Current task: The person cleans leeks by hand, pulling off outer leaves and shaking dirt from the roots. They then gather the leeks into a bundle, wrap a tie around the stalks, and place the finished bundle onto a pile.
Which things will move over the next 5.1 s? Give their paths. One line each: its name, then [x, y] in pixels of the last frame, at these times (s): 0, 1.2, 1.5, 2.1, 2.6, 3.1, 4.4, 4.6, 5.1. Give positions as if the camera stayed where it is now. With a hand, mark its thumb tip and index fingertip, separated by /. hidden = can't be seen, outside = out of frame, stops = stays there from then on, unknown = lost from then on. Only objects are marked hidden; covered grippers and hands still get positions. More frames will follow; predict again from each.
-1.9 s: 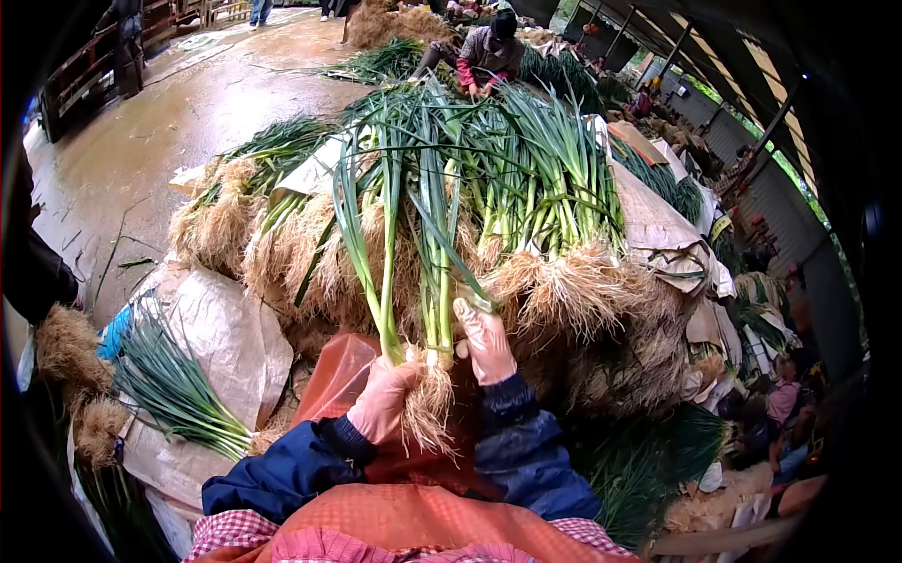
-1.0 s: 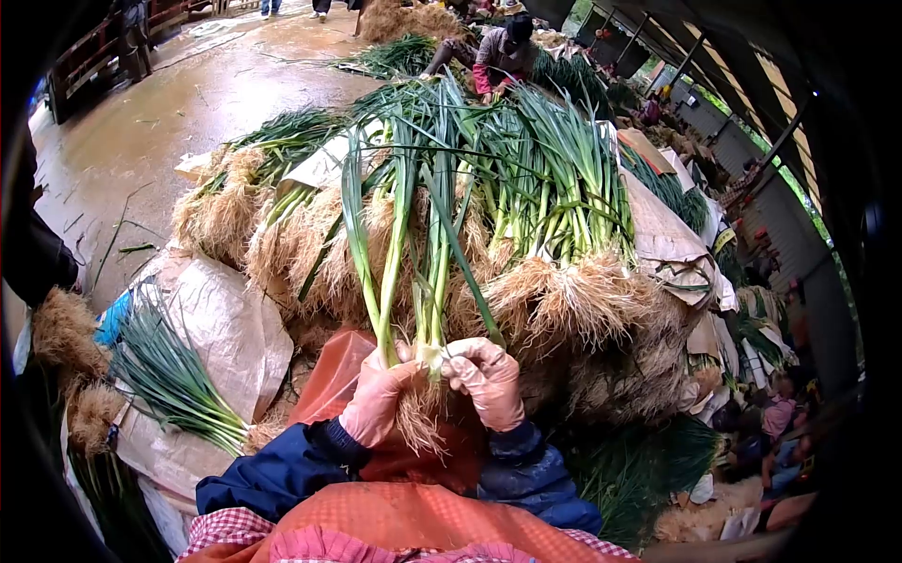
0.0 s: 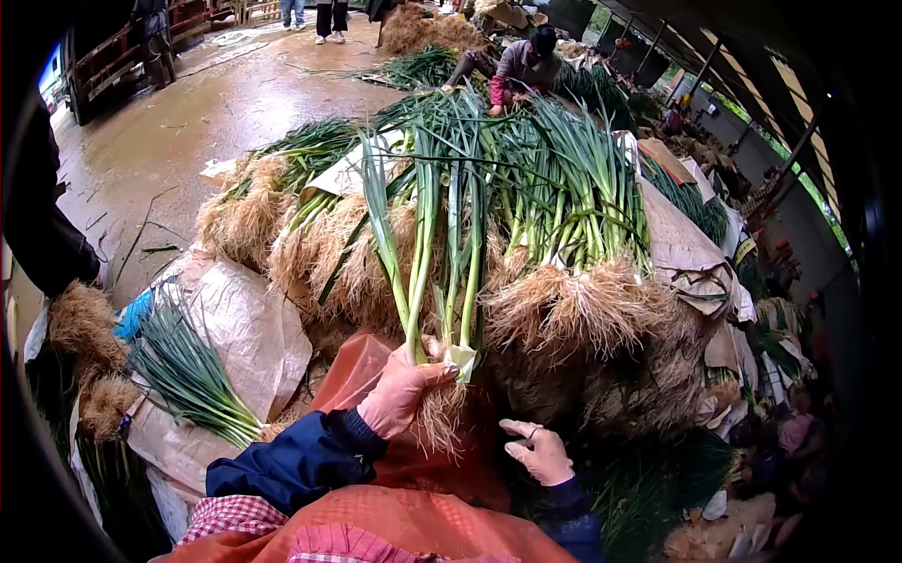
bunch of leeks: [437, 281] [433, 299] [430, 291] [424, 300] [415, 304] [388, 262] [384, 278] [387, 291] [376, 306]
few thin leeks: hidden hidden hidden hidden hidden hidden [533, 255] [511, 275] [525, 306]
left hand: [453, 364]/[441, 354] [439, 389]/[430, 373] [433, 373]/[431, 362] [431, 381]/[439, 367] [438, 385]/[446, 366] [356, 369]/[381, 351] [417, 363]/[432, 356] [429, 383]/[431, 370] [423, 393]/[416, 377]
right hand: [508, 448]/[505, 419] [494, 347]/[486, 337] [512, 466]/[513, 451] [510, 434]/[498, 415] [451, 352]/[436, 356] [587, 299]/[653, 272] [555, 305]/[536, 319] [503, 360]/[480, 386] [485, 359]/[476, 354]

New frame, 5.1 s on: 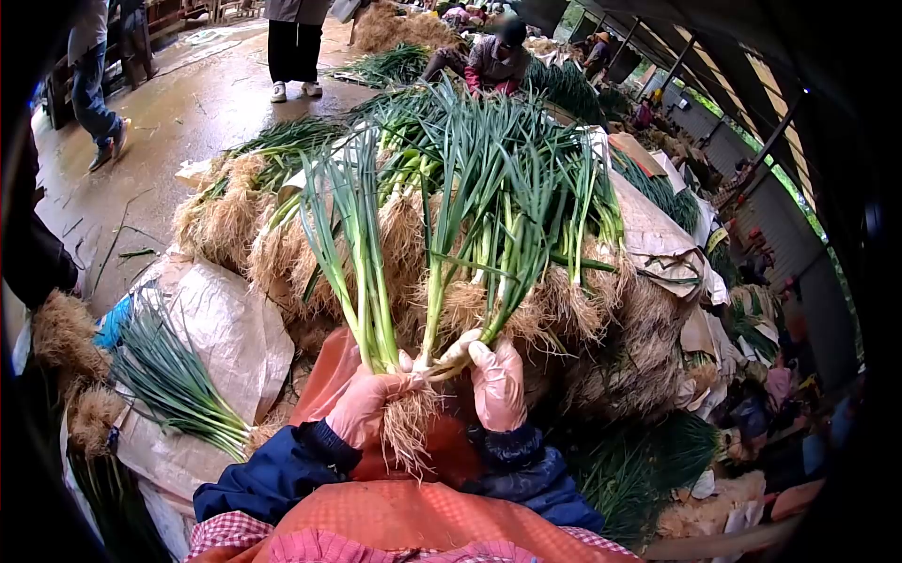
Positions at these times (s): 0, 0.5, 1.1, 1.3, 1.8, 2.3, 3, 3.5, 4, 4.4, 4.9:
bunch of leeks: [366, 296] [375, 294] [383, 307] [374, 303] [388, 310] [390, 319] [386, 317] [385, 303] [383, 312] [392, 313] [389, 321]
few thin leeks: [510, 289] [534, 278] [427, 294] [454, 283] [484, 325] hidden hidden hidden hidden hidden hidden
left hand: [417, 378]/[408, 363] [392, 392]/[407, 368] [423, 403]/[419, 380] [424, 407]/[415, 385] [446, 394]/[441, 382] [426, 400]/[440, 397] [419, 416]/[429, 410] [412, 375]/[424, 383] [422, 398]/[433, 394] [425, 393]/[435, 393] [394, 376]/[416, 377]
right hand: [475, 341]/[465, 337] [503, 331]/[474, 330] [412, 323]/[417, 315] [457, 337]/[448, 344] [476, 394]/[470, 399] [593, 444]/[599, 428] [461, 315]/[464, 313] [577, 369]/[570, 362] [441, 343]/[440, 343] [478, 375]/[470, 392] [417, 407]/[417, 385]

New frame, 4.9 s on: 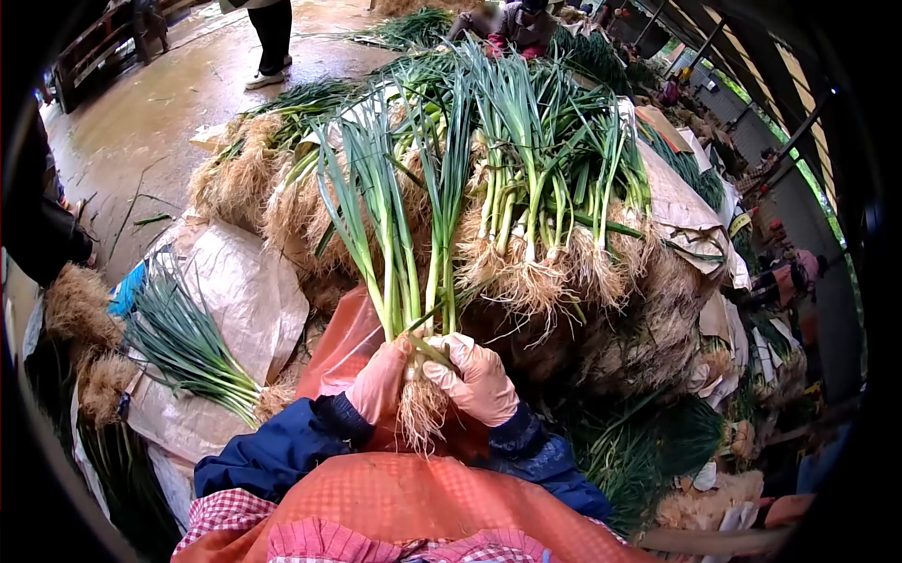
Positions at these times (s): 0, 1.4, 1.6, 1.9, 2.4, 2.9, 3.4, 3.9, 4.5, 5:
bunch of leeks: [403, 274] [394, 276] [394, 262] [424, 220] [439, 208] [444, 242] [427, 238] [435, 229] [430, 234] [427, 240]
few long leeks: hidden [487, 259] [694, 311] [667, 467] hidden hidden hidden hidden hidden hidden
left hand: [406, 332]/[429, 335] [432, 363]/[439, 355] [444, 351]/[452, 340] [474, 316]/[488, 291] [472, 302]/[481, 297] [484, 329]/[484, 318] [477, 340]/[473, 321] [447, 309]/[479, 300] [467, 323]/[476, 309] [454, 326]/[466, 312]
right hand: [429, 367]/[430, 343] [456, 330]/[451, 329] [633, 411]/[629, 403] [604, 486]/[609, 493] [503, 231]/[508, 239] [485, 251]/[488, 251] [495, 322]/[486, 331] [638, 327]/[612, 320] [540, 240]/[542, 242] [506, 302]/[490, 309]

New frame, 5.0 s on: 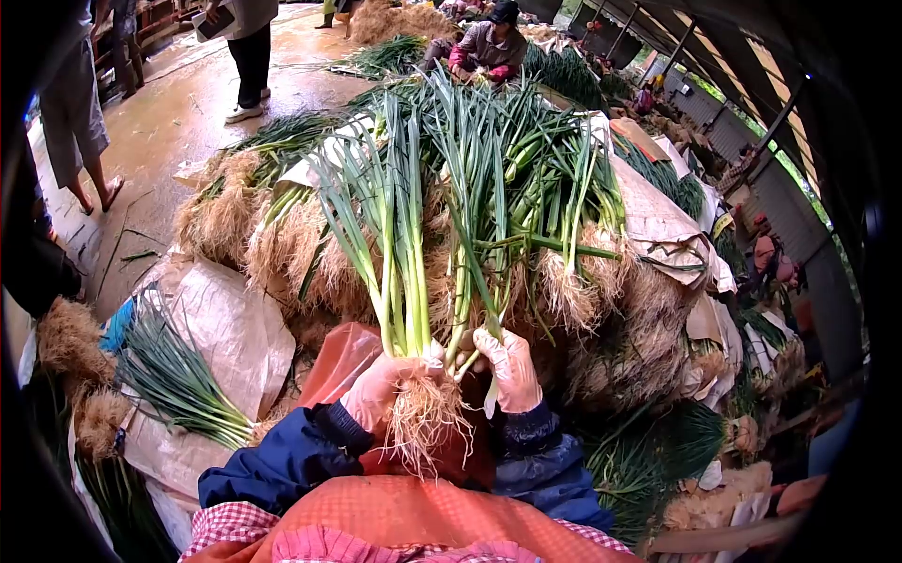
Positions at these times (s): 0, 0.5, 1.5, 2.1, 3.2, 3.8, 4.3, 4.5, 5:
bunch of leeks: [397, 281] [401, 290] [358, 265] [369, 276] [341, 284] [360, 290] [373, 290] [381, 296] [380, 294]
handful of leeks: hidden hidden [541, 227] [535, 56] [498, 259] [524, 267] [515, 318] [523, 293] [507, 280]
left hand: [428, 362]/[440, 348] [428, 370]/[436, 361] [401, 346]/[413, 324] [417, 345]/[420, 334] [389, 351]/[405, 345] [408, 356]/[418, 343] [412, 357]/[419, 358] [411, 367]/[425, 364] [409, 367]/[422, 369]
right hand: [477, 337]/[463, 344] [539, 307]/[517, 311] [513, 271]/[514, 255] [512, 56]/[496, 61] [451, 302]/[452, 291] [493, 301]/[485, 313] [506, 397]/[495, 398] [476, 348]/[477, 330] [436, 346]/[443, 323]

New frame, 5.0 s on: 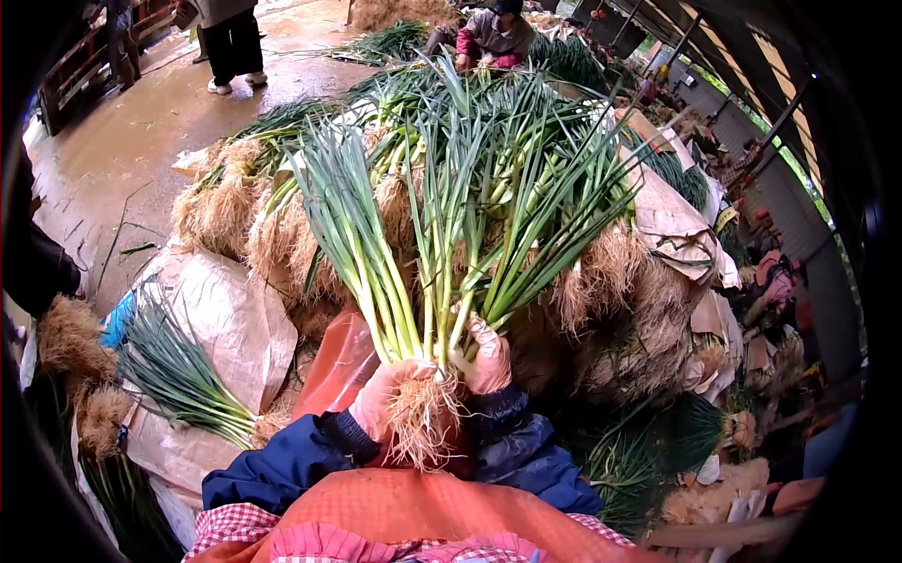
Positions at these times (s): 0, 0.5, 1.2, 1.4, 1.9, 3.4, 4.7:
bunch of leeks: [388, 289] [380, 284] [392, 286] [384, 288] [392, 282] [383, 292] [421, 219]
handful of leeks: [519, 274] [527, 272] [536, 296] [484, 280] [614, 446] hidden hidden
small bunch of leeks: hidden hidden hidden hidden hidden [580, 237] [649, 187]
left hand: [418, 365]/[432, 366] [404, 350]/[422, 348] [423, 349]/[434, 351] [420, 355]/[432, 356] [439, 353]/[445, 345] [435, 375]/[433, 353] [448, 310]/[458, 293]
right hand: [446, 342]/[453, 318] [494, 322]/[480, 334] [497, 349]/[488, 333] [459, 347]/[457, 326] [591, 473]/[594, 470] [439, 349]/[441, 350] [606, 208]/[597, 209]

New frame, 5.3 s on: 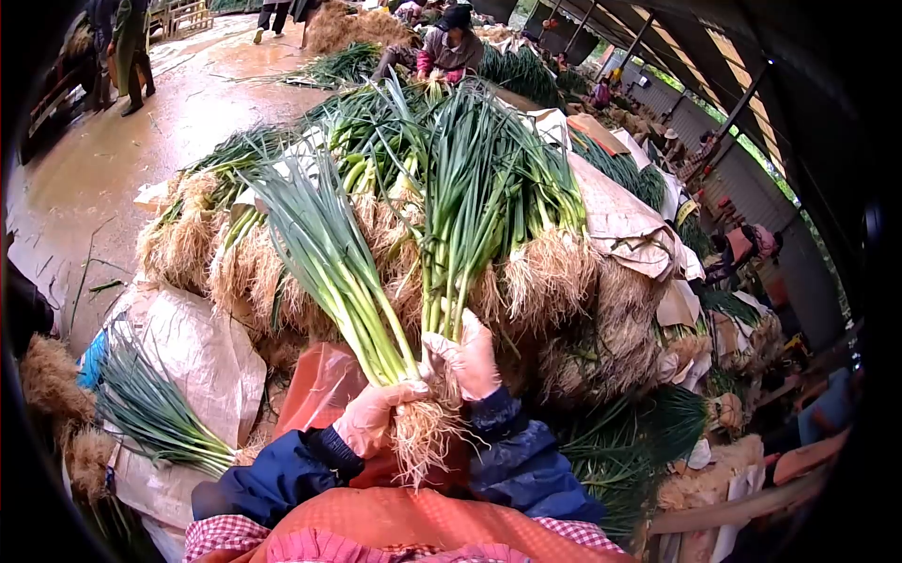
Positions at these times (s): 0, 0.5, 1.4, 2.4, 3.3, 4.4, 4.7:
bunch of leeks: [359, 310] [348, 324] [327, 318] [367, 251] [348, 314] [383, 335] [362, 327]
small bunch of leeks: [451, 267] [470, 306] [619, 315] [576, 172] hidden hidden hidden
left hand: [417, 387]/[427, 369] [396, 401]/[409, 381] [370, 396]/[381, 378] [389, 347]/[411, 320] [388, 404]/[409, 371] [423, 423]/[437, 397] [406, 401]/[419, 370]
right hand: [434, 333]/[445, 305] [461, 362]/[440, 344] [568, 341]/[560, 334] [572, 218]/[598, 187] [529, 253]/[551, 234] [515, 321]/[508, 289] [436, 371]/[425, 352]

